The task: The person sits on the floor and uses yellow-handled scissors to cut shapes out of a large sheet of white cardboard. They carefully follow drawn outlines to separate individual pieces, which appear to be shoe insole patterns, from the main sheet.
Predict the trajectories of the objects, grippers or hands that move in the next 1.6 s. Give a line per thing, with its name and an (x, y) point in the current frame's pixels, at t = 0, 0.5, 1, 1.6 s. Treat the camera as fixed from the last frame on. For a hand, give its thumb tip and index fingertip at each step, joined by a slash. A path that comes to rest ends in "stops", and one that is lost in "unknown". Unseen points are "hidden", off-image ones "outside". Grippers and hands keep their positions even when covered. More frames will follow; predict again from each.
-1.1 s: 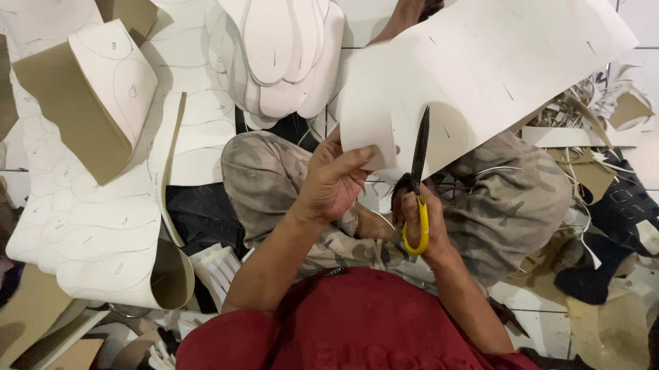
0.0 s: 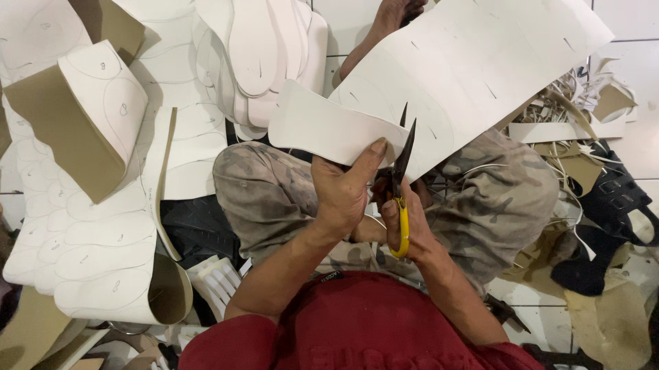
right hand: (387, 201)/(383, 170) (390, 202)/(390, 176) (391, 198)/(379, 179) (399, 199)/(391, 206)

